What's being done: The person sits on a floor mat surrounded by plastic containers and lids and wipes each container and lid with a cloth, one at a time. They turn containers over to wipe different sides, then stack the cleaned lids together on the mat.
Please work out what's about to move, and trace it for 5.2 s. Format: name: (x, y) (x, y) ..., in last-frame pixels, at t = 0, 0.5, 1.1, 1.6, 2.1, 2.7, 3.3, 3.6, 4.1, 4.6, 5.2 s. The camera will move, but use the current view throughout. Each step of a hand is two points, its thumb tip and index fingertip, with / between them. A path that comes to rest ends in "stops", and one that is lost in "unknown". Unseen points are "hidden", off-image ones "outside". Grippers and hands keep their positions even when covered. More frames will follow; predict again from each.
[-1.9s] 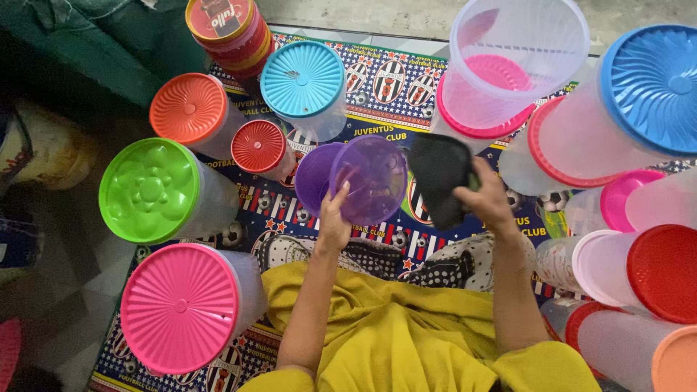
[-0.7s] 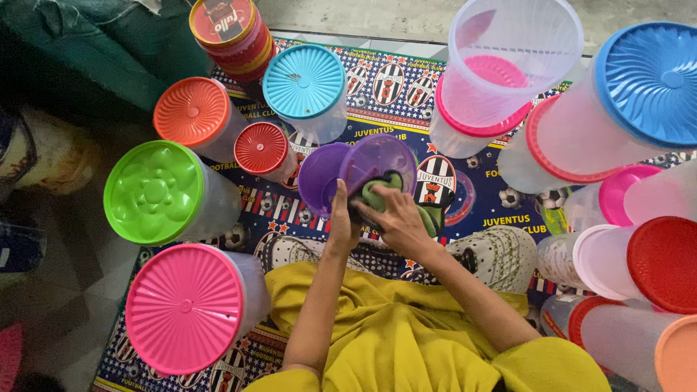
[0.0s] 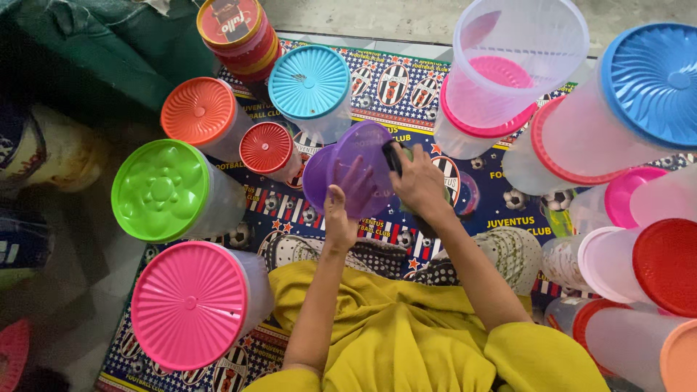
translucent purple lid: (362, 170) (350, 158) (371, 162) (380, 176) (367, 168) (371, 170) (373, 165) (376, 167) (379, 174) (351, 166) (386, 153)
green and dark gray cloth: (401, 169) (384, 204) (390, 199) (397, 180) (400, 179) (393, 174) (396, 173) (412, 164) (389, 166) (405, 173) (424, 184)
left hand: (329, 184)/(346, 157) (306, 180)/(329, 156) (332, 182)/(360, 167) (343, 184)/(365, 169) (326, 186)/(338, 157) (332, 186)/(351, 162) (335, 181)/(344, 152) (339, 183)/(350, 158) (349, 188)/(375, 174) (307, 182)/(327, 165) (350, 167)/(328, 156)
right hand: (391, 173)/(394, 142) (373, 217)/(373, 192) (369, 194)/(360, 178) (362, 178)/(358, 160) (386, 189)/(397, 172) (379, 182)/(381, 164) (384, 181)/(390, 167) (398, 158)/(406, 146) (372, 158)/(377, 140) (397, 176)/(398, 167) (411, 177)/(426, 158)

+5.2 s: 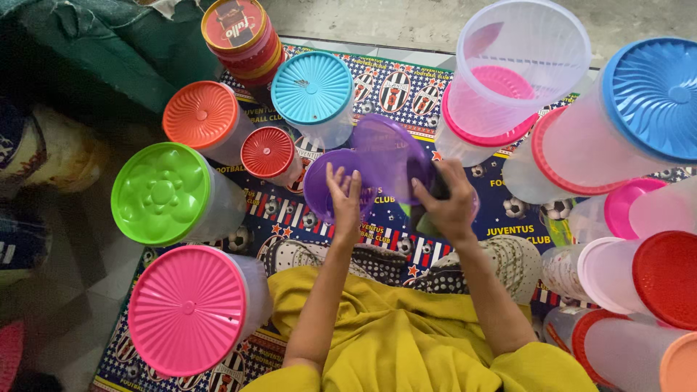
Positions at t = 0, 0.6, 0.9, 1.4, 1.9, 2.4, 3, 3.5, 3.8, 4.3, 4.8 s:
translucent purple lid: (390, 159) (394, 173) (388, 187) (392, 189) (403, 175) (417, 173) (392, 171) (406, 184) (403, 183) (408, 176) (424, 198)
green and dark gray cloth: (427, 191) (409, 199) (430, 172) (433, 181) (420, 207) (459, 165) (421, 220) (432, 171) (433, 183) (417, 206) (436, 190)
left hand: (353, 173)/(331, 161) (356, 190)/(382, 182) (371, 202)/(376, 184) (375, 213)/(379, 188) (379, 183)/(399, 175) (386, 184)/(408, 168) (358, 185)/(389, 184) (375, 188)/(397, 174) (366, 184)/(396, 175) (364, 186)/(397, 183) (388, 190)/(413, 179)
right hand: (414, 183)/(429, 166) (375, 203)/(367, 179) (389, 164)/(391, 138) (396, 171)/(394, 145) (408, 220)/(411, 203) (443, 167)/(454, 147) (388, 221)/(388, 199) (413, 181)/(413, 157) (408, 191)/(411, 163) (392, 215)/(388, 189) (416, 193)/(422, 166)

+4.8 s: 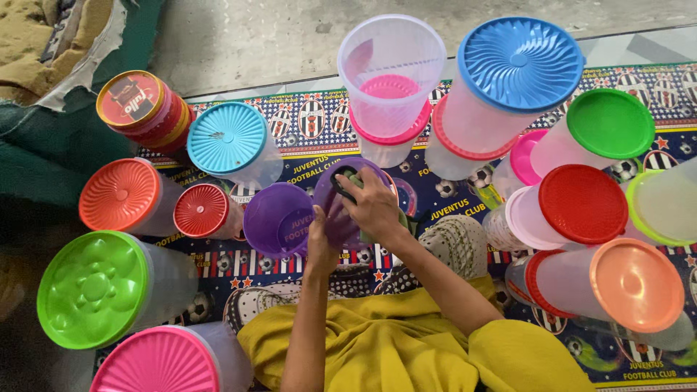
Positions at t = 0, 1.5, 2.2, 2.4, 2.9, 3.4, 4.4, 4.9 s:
translucent purple lid: (351, 201) (303, 176) (309, 179) (330, 184) (322, 194) (336, 191) (291, 189) (332, 184)
green and dark gray cloth: (357, 191) (362, 190) (354, 218) (342, 228) (355, 196) (340, 183) (382, 200) (381, 215)
left hand: (314, 206)/(337, 187) (263, 207)/(273, 178) (274, 208)/(298, 186) (292, 214)/(321, 199) (299, 212)/(315, 196) (315, 210)/(338, 195) (288, 208)/(284, 199) (334, 199)/(338, 186)
right hand: (341, 199)/(338, 174) (346, 189)/(354, 176) (329, 228)/(328, 216) (319, 236)/(316, 221) (331, 195)/(335, 182) (321, 190)/(323, 174) (383, 179)/(387, 171) (365, 181)/(380, 154)

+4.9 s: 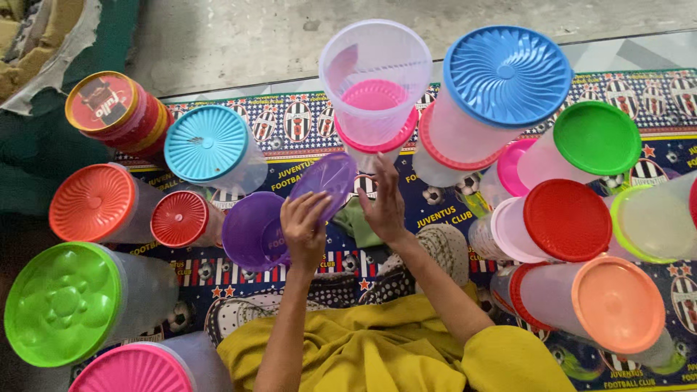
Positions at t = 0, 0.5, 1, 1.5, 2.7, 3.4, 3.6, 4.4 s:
translucent purple lid: (323, 189) (436, 106) (488, 90) (504, 77) stops
green and dark gray cloth: (359, 223) (359, 223) (359, 223) (359, 223) (316, 228) (302, 212) (315, 207) (310, 202)
purple plastic container: (258, 231) (258, 231) (258, 231) (258, 231) (331, 233) (329, 230) (320, 228) (329, 223)
left hand: (324, 209)/(328, 196) (407, 146)/(433, 134) (454, 138)/(494, 117) (346, 203)/(356, 181) (283, 228)/(290, 229) (278, 226)/(287, 228) (277, 217)/(287, 226) (269, 215)/(285, 222)
right hand: (356, 190)/(371, 163) (457, 144)/(459, 132) (508, 131)/(510, 106) (402, 180)/(401, 172) (305, 241)/(296, 227) (290, 216)/(287, 204) (307, 216)/(303, 199) (290, 202)/(292, 194)

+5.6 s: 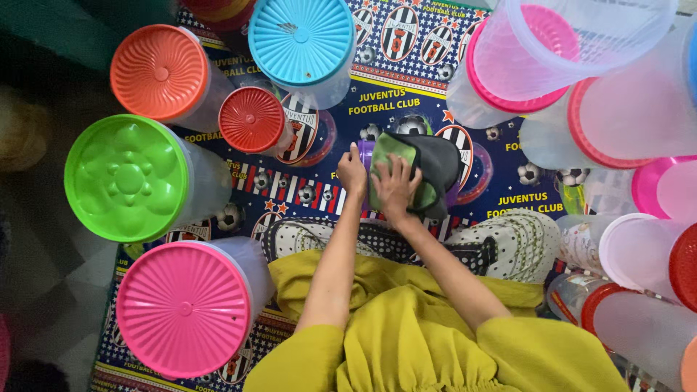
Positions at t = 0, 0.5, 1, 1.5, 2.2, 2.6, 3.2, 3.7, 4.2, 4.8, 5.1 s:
green and dark gray cloth: (414, 174) (404, 160) (405, 162) (422, 167) (413, 173) (408, 171) (426, 164) (451, 180) (453, 168) (416, 168) (413, 172)
purple plastic container: (403, 176) (409, 179) (409, 179) (399, 176) (404, 179) (408, 181) (402, 184) (405, 195) (412, 172) (412, 182) (410, 184)
left hand: (352, 142)/(358, 158) (354, 143)/(359, 149) (355, 144)/(361, 153) (353, 145)/(359, 157) (354, 151)/(359, 160) (355, 153)/(360, 165) (354, 162)/(358, 170) (349, 161)/(363, 169) (375, 162)/(382, 163) (360, 163)/(369, 161) (357, 164)/(370, 161)
right hand: (375, 175)/(381, 164) (368, 157)/(372, 146) (368, 159)/(373, 148) (386, 166)/(392, 154) (370, 179)/(373, 164) (367, 168)/(371, 143) (389, 142)/(395, 130) (438, 165)/(452, 154) (418, 164)/(427, 148) (372, 159)/(372, 150) (372, 169)/(370, 158)

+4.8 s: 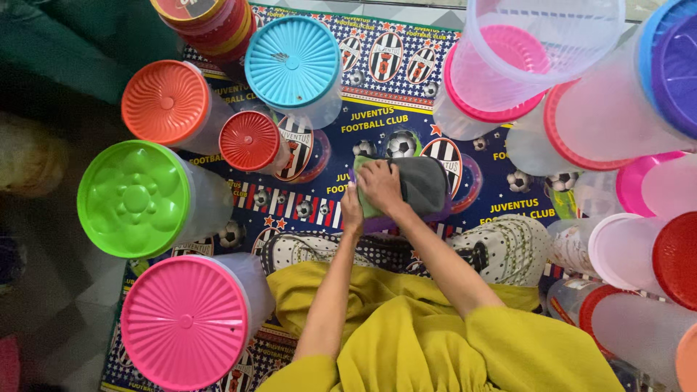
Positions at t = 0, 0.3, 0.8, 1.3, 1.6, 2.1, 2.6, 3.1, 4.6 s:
green and dark gray cloth: (402, 185) (400, 189) (402, 187) (444, 195) (449, 199) (422, 185) (395, 184) (399, 185) (445, 197)
purple plastic container: (401, 199) (400, 201) (403, 205) (405, 215) (405, 206) (383, 190) (392, 199) (392, 202) (399, 200)
left hand: (349, 184)/(359, 182) (347, 185)/(360, 182) (352, 197)/(361, 195) (347, 201)/(361, 201) (367, 185)/(376, 182) (339, 167)/(346, 169) (343, 184)/(350, 183) (343, 185)/(353, 184) (357, 187)/(362, 178)
right hand: (359, 179)/(360, 171) (360, 189)/(359, 179) (362, 182)/(359, 177) (408, 183)/(409, 175) (416, 187)/(420, 174) (400, 190)/(404, 171) (353, 180)/(353, 172) (356, 201)/(353, 185) (414, 187)/(418, 171)

